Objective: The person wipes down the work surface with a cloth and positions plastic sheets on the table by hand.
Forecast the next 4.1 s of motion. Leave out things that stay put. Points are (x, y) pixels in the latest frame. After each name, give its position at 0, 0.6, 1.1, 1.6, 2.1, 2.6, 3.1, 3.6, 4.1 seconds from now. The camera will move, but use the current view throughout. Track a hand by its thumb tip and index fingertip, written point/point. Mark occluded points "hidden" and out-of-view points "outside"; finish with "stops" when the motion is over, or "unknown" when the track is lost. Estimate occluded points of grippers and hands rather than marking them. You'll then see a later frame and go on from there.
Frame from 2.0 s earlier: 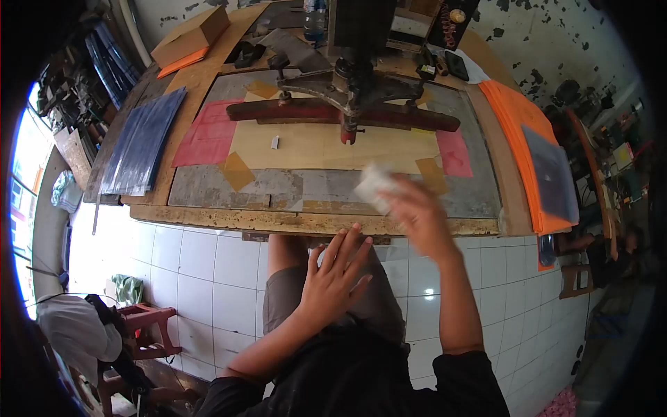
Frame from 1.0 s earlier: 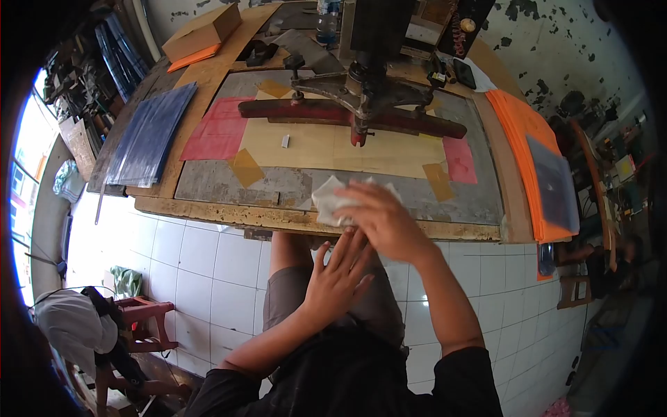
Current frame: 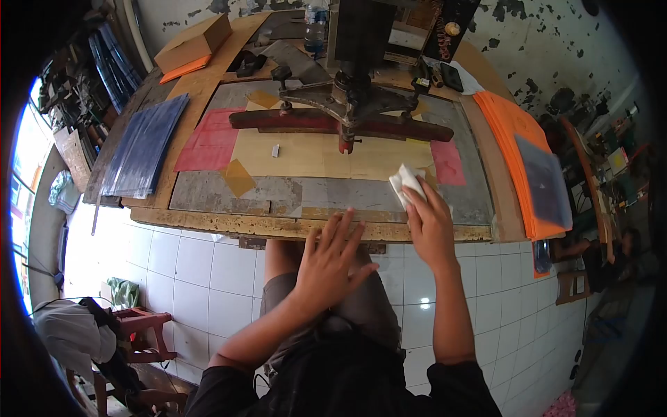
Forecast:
white wiping cloth: (407, 186) (343, 211) (345, 216) (422, 207) (394, 179) (403, 206) (431, 224) (365, 230) (512, 204)
clear plastic sheet: (392, 197) (369, 192) (369, 191) (369, 191) (368, 191) (368, 190) (368, 191) (380, 190) (395, 193)
left hand: (370, 264)/(361, 225) (318, 211)/(332, 185) (323, 212)/(334, 185) (333, 210)/(331, 175) (337, 215)/(346, 192) (339, 212)/(349, 189) (343, 210)/(347, 184) (344, 215)/(349, 184) (345, 277)/(349, 212)
right hand: (410, 206)/(407, 188) (357, 241)/(338, 223) (348, 249)/(331, 231) (421, 229)/(421, 212) (397, 202)/(392, 182) (403, 231)/(400, 217) (428, 244)/(423, 232) (364, 260)/(357, 245) (503, 218)/(508, 203)

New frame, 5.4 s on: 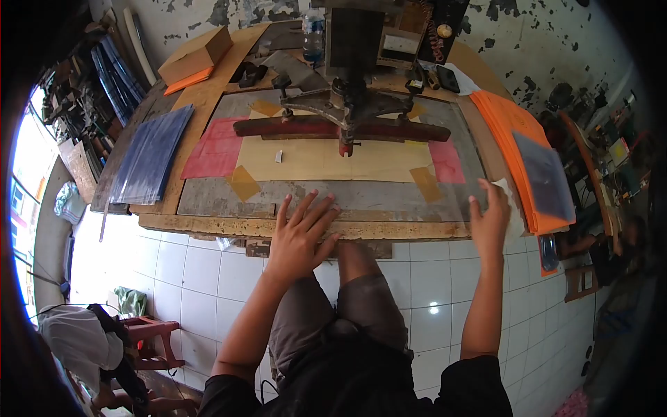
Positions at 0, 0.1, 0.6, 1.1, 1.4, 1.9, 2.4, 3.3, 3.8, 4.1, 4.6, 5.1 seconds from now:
white wiping cloth: (507, 198) (498, 197) (503, 189) (358, 198) (342, 184) (398, 167) (376, 205) (396, 199) (427, 201) (422, 172) (385, 195) (390, 206)
left hand: (335, 235)/(334, 209) (337, 236)/(334, 208) (358, 241)/(351, 204) (363, 260)/(358, 224) (363, 258)/(359, 223) (364, 259)/(359, 223) (362, 258)/(359, 223) (359, 250)/(342, 203) (366, 246)/(363, 216) (366, 215)/(361, 187) (366, 217)/(367, 193) (364, 212)/(369, 189)
right hand: (473, 198)/(481, 181) (491, 195)/(502, 178) (501, 193)/(503, 178) (372, 219)/(362, 199) (358, 205)/(340, 190) (411, 183)/(397, 168) (397, 225)/(384, 207) (402, 223)/(395, 207) (424, 223)/(421, 206) (421, 190)/(418, 175) (381, 226)/(373, 203) (388, 239)/(380, 222)

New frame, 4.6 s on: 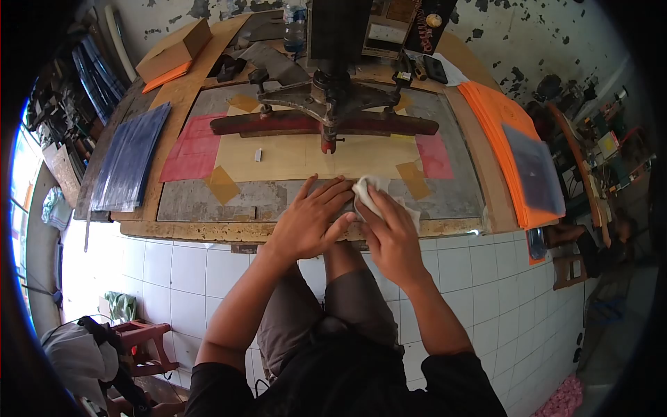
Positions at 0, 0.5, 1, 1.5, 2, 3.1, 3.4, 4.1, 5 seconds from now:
white wiping cloth: (371, 196) (377, 207) (463, 206) (368, 222) (403, 214) (472, 184) (501, 195) stops
clear plastic sheet: (381, 196) (381, 197) (382, 198) (383, 198) (382, 196) (381, 195) (378, 188) (356, 223) (349, 231)
left hand: (351, 219)/(351, 192) (349, 214)/(354, 188) (354, 215)/(356, 180) (353, 216)/(360, 193) (355, 220)/(361, 192) (362, 245)/(364, 200) (349, 254)/(361, 230) (257, 288)/(147, 169) (282, 243)/(267, 205)
right hand: (367, 226)/(359, 204) (375, 240)/(366, 223) (460, 218)/(460, 205) (357, 254)/(348, 238) (401, 243)/(396, 228) (477, 197)/(471, 184) (470, 208)/(483, 184) (503, 238)/(485, 224) (437, 215)/(423, 206)

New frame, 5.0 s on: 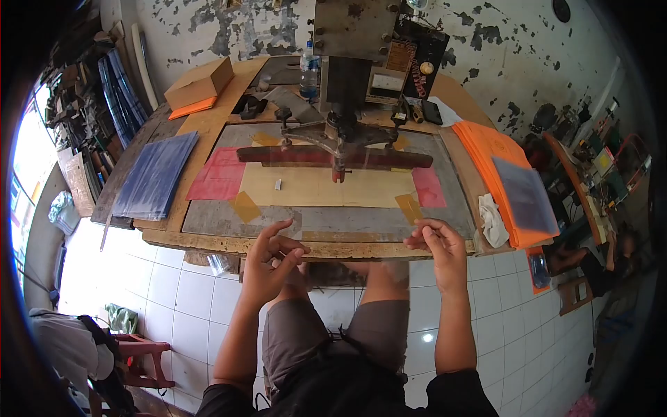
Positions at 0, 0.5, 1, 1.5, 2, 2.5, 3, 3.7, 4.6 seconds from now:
clear plastic sheet: (354, 242) (345, 294) (340, 314) (350, 279) (337, 234) (321, 229) stops
left hand: (298, 251)/(288, 220) (280, 259)/(259, 224) (253, 287)/(274, 276) (287, 241)/(280, 244) (296, 222)/(298, 206) (290, 207)/(289, 186) stops
right hand: (426, 229)/(415, 223) (423, 254)/(419, 239) (407, 307)/(408, 302) (411, 222)/(428, 196) (395, 198)/(396, 190) (391, 198)/(391, 185) stops

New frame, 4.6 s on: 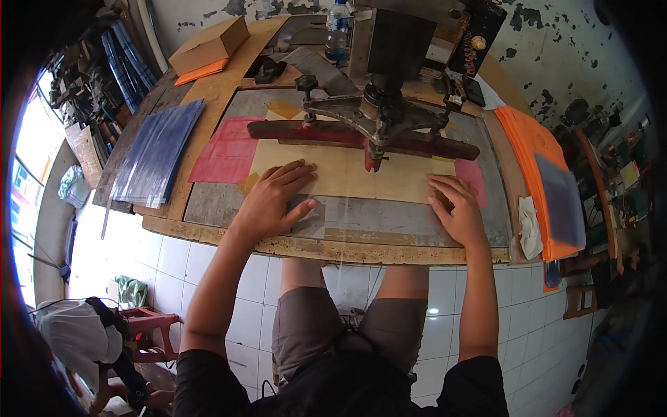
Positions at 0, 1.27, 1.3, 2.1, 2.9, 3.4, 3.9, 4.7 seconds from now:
left hand: (312, 203)/(312, 175) (253, 348)/(308, 312) (242, 386)/(310, 353) outside (278, 345)/(295, 293) (266, 264)/(239, 242) (265, 257)/(236, 240) (254, 209)/(254, 197)
right hand: (431, 199)/(432, 183) (443, 235)/(446, 219) (445, 239)/(448, 224) (444, 275)/(445, 242) (442, 277)/(443, 242) (446, 282)/(445, 243) (444, 281)/(444, 244) (447, 222)/(450, 204)

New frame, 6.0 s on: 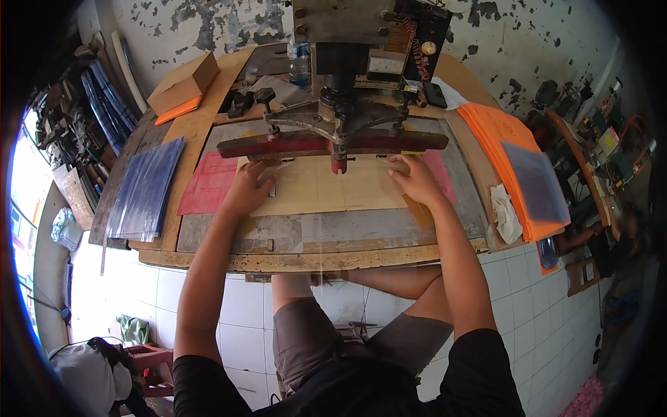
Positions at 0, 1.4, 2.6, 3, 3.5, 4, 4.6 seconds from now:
left hand: (274, 178)/(276, 161) (274, 183)/(276, 178) (292, 202)/(291, 189) stops
right hand: (390, 172)/(392, 160) (394, 178)/(393, 174) (377, 188)/(376, 181) (377, 188)/(376, 181) (404, 174)/(404, 174) (403, 183)/(402, 183) (403, 184)/(403, 183)

